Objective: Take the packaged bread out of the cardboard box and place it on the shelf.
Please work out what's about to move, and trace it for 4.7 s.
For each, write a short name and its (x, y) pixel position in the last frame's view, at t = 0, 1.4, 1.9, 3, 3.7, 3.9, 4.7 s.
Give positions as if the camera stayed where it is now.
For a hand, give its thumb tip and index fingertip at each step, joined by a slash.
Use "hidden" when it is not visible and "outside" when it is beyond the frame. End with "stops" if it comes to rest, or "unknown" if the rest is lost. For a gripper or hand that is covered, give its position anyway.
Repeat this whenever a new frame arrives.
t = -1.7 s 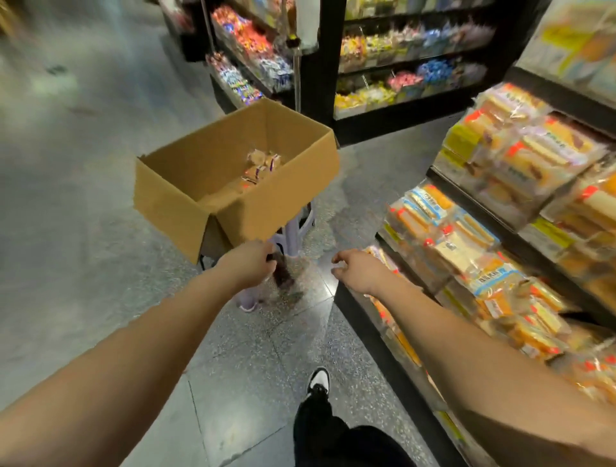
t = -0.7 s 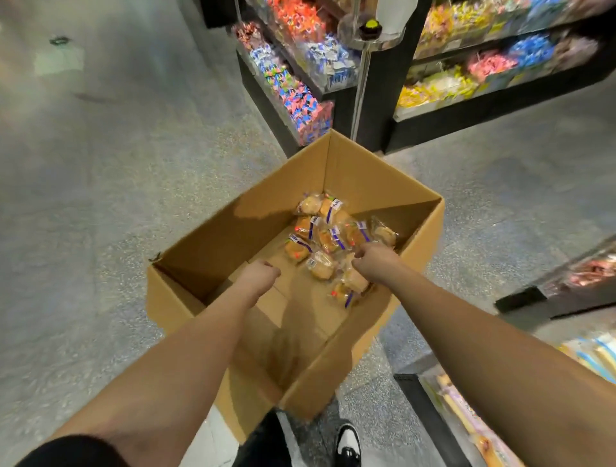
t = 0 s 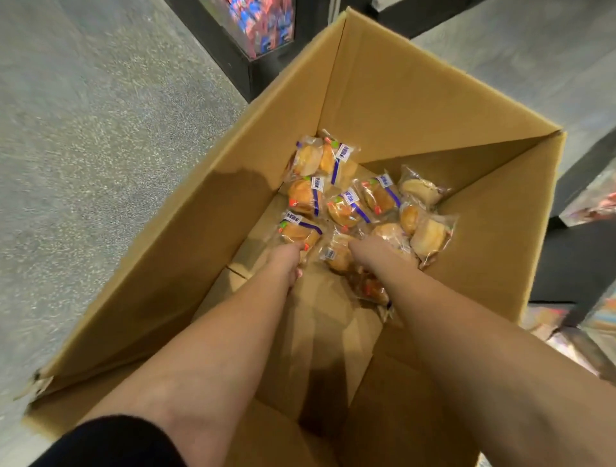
packaged bread with purple stripe: (299, 232) (355, 291) outside hidden hidden outside outside
packaged bread with purple stripe: (340, 252) (439, 307) outside hidden hidden hidden outside
left hand: (307, 245)/(304, 251) (341, 300)/(357, 287) unknown
right hand: (353, 241)/(360, 251) (444, 315)/(445, 278) unknown

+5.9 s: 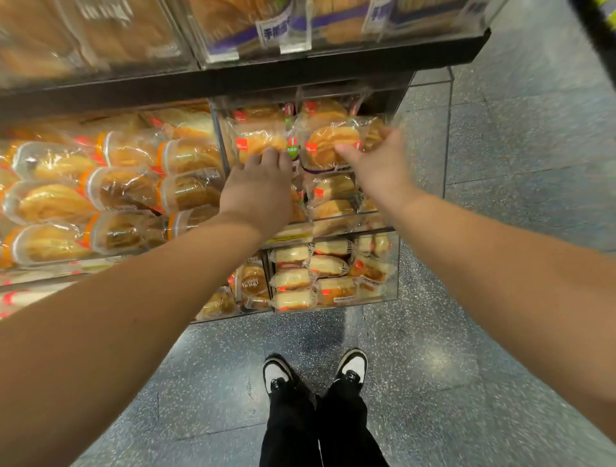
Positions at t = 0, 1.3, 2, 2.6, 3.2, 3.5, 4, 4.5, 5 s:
left hand: (278, 185)/(278, 152) (272, 196)/(270, 174) outside unknown
right hand: (335, 142)/(377, 125) (364, 199)/(364, 185) outside unknown

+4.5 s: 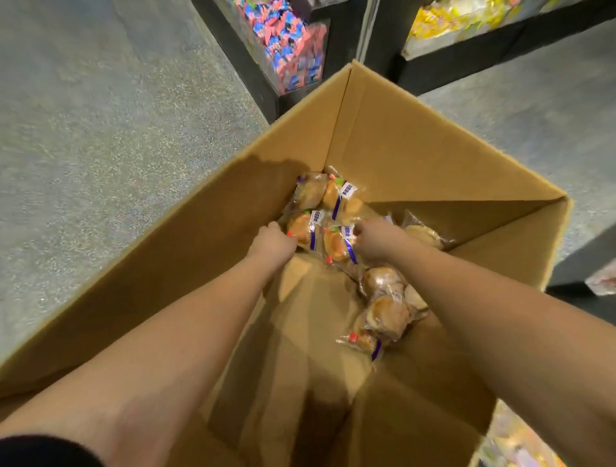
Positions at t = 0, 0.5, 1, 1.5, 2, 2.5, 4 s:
packaged bread with purple stripe: (305, 229) (305, 231) (293, 275) (332, 405) hidden hidden hidden
packaged bread with purple stripe: (339, 244) (339, 250) (338, 276) (443, 290) hidden hidden hidden
left hand: (295, 236)/(279, 230) (308, 233)/(290, 235) (294, 282)/(290, 283) outside/(339, 367) unknown
right hand: (364, 245)/(361, 242) (335, 253)/(342, 227) (331, 281)/(349, 262) (430, 306)/(433, 284) unknown

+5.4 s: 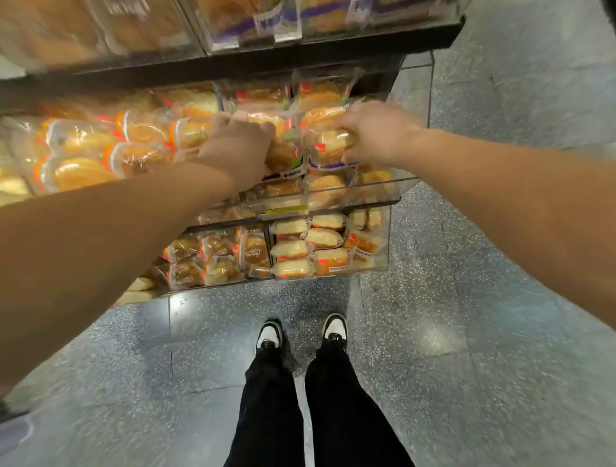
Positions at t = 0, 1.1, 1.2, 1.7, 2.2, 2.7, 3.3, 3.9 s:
left hand: (265, 163)/(261, 140) (261, 156)/(262, 125) (264, 157)/(257, 123) outside outside outside outside outside
right hand: (341, 158)/(330, 122) (339, 156)/(335, 107) (343, 155)/(337, 104) (125, 242)/(148, 190) outside outside outside outside

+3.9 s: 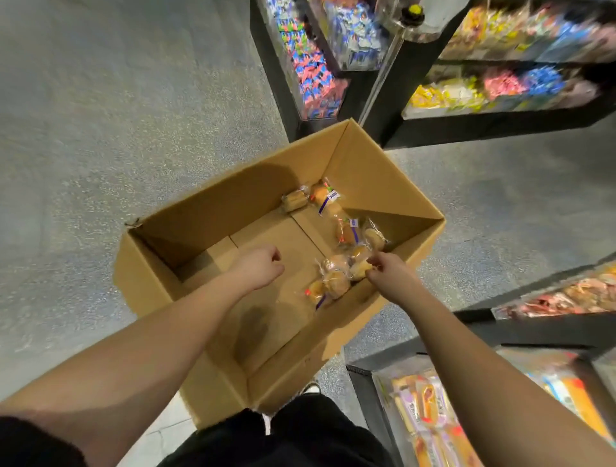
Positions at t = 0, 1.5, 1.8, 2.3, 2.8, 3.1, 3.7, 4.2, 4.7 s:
packaged bread with purple stripe: (317, 293) (313, 300) (303, 287) (297, 257) (340, 310) outside outside hidden hidden
packaged bread with purple stripe: (336, 282) (329, 287) (326, 273) (342, 236) (412, 287) (577, 451) hidden hidden hidden
left hand: (282, 264)/(277, 259) (319, 293)/(311, 295) (309, 283)/(302, 287) (295, 258)/(292, 257) (328, 300)/(343, 298) outside/(502, 431) outside unknown
right hand: (367, 272)/(367, 261) (317, 281)/(323, 284) (321, 271)/(322, 272) (345, 244)/(337, 244) (413, 315)/(409, 284) outside/(564, 436) unknown

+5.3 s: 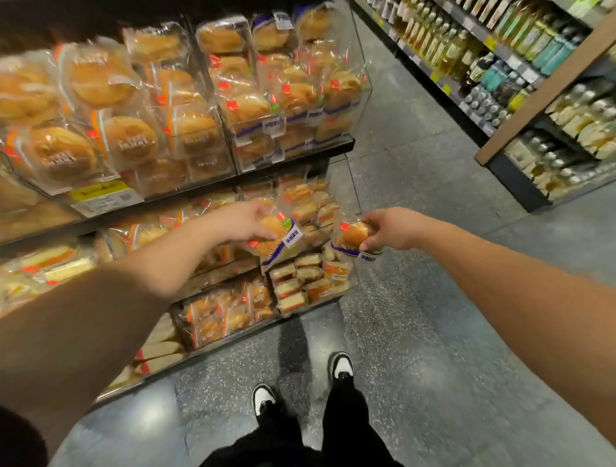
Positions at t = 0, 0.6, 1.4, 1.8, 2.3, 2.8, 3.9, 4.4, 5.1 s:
packaged bread with purple stripe: (274, 234) (290, 216) (286, 230) (282, 230) (283, 231) (279, 231) hidden hidden hidden
packaged bread with purple stripe: (354, 236) (332, 207) (313, 219) (307, 221) (307, 222) (309, 221) hidden hidden hidden
left hand: (279, 236)/(268, 209) (292, 220)/(285, 207) (274, 231)/(275, 213) (273, 233)/(268, 215) (269, 235)/(272, 218) (265, 237)/(258, 219) unknown
right hand: (359, 248)/(360, 218) (341, 214)/(332, 197) (320, 222)/(307, 205) (313, 224)/(301, 208) (314, 224)/(306, 210) (317, 224)/(309, 195) outside outside outside

